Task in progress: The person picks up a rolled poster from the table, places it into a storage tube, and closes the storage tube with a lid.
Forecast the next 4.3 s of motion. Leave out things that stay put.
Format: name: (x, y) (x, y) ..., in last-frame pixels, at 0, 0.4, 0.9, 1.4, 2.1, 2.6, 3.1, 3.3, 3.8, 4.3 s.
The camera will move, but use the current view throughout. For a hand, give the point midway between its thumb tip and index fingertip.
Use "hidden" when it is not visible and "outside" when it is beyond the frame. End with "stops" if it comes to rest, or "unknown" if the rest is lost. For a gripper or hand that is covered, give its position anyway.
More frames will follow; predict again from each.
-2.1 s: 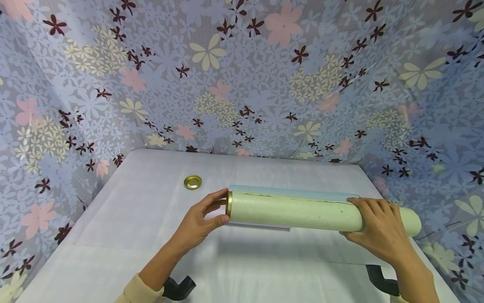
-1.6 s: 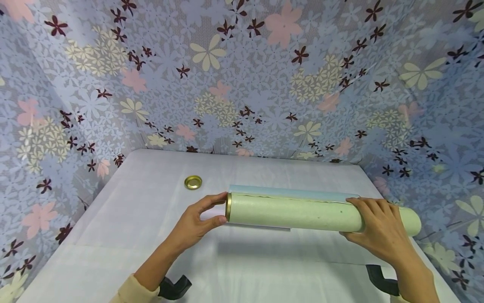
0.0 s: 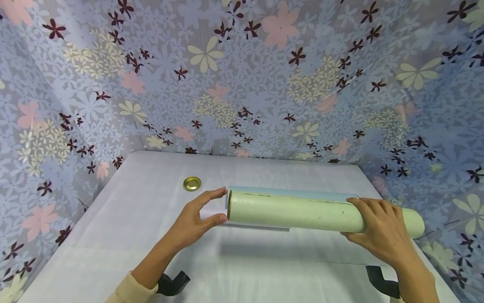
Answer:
green storage tube: (324, 214) (321, 213) (312, 216) (301, 221) (286, 243) (280, 256) (280, 260) stops
left hand: (234, 202) (240, 201) (250, 212) (241, 214) (229, 238) (226, 251) (226, 255) (226, 256) (229, 255) (229, 236)
right hand: (350, 215) (343, 217) (337, 219) (327, 222) (311, 243) (307, 256) (306, 261) (305, 262) (305, 258) (309, 239)

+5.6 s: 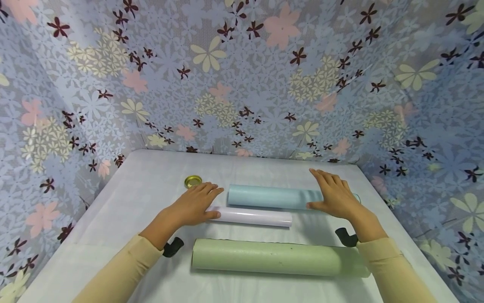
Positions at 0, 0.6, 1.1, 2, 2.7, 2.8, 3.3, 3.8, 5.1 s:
light blue storage tube: (294, 199) (294, 199) (294, 199) (294, 198) (294, 198) (294, 198) (296, 198) (299, 195) (310, 184)
rolled white poster: (244, 216) (244, 216) (244, 216) (244, 215) (244, 215) (244, 215) (244, 215) (240, 212) (222, 193)
left hand: (228, 201) (230, 207) (231, 213) (232, 216) (234, 216) (235, 216) (236, 216) (233, 211) (217, 191)
right hand: (314, 186) (315, 184) (314, 189) (309, 199) (309, 200) (309, 200) (312, 199) (315, 196) (327, 186)

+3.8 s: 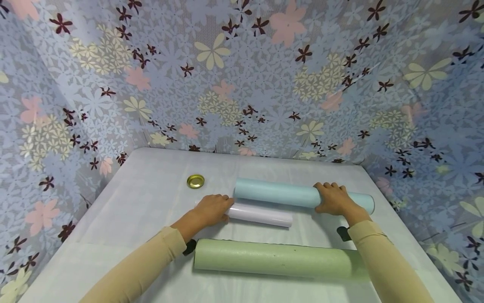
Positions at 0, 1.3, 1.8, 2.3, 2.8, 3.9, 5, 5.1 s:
light blue storage tube: (303, 196) (315, 185) (320, 184) (325, 183) (330, 183) hidden (333, 184) (332, 184)
rolled white poster: (243, 212) (225, 192) (214, 185) (206, 180) (198, 179) (188, 174) (197, 175) (200, 175)
left hand: (236, 211) (219, 191) (208, 184) (200, 180) (192, 178) (182, 174) (190, 175) (192, 175)
right hand: (319, 197) (332, 187) (336, 185) (341, 185) (347, 185) unknown

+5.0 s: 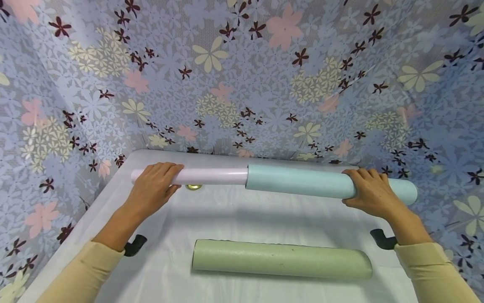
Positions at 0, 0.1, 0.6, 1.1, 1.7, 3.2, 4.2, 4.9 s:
light blue storage tube: (329, 184) (328, 184) (325, 183) (321, 183) (316, 182) stops
rolled white poster: (195, 176) (198, 177) (208, 177) (219, 177) (226, 177) (223, 179) (215, 178) (213, 178)
left hand: (189, 176) (191, 177) (199, 177) (211, 177) (222, 177) (231, 180) (202, 177) (197, 177)
right hand: (349, 186) (348, 186) (344, 185) (341, 185) (336, 184) (331, 183) (335, 185) (335, 185)

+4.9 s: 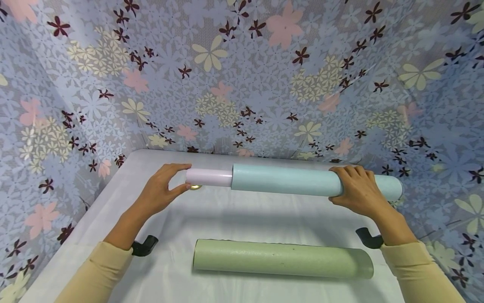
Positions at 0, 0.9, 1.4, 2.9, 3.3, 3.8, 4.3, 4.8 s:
rolled white poster: (213, 178) (219, 178) (225, 179) hidden hidden hidden hidden hidden
left hand: (198, 177) (217, 178) (230, 179) (231, 176) (213, 171) (210, 174) (207, 177) (205, 177)

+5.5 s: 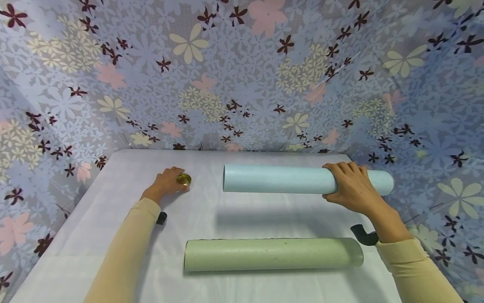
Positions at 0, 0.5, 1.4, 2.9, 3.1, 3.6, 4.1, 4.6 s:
gold metal lid: (184, 179) (183, 180) (181, 178) (181, 174) (183, 174) (189, 174) (197, 174) (206, 175)
left hand: (193, 179) (193, 180) (190, 177) (194, 172) (195, 172) (201, 171) (207, 171) (214, 172)

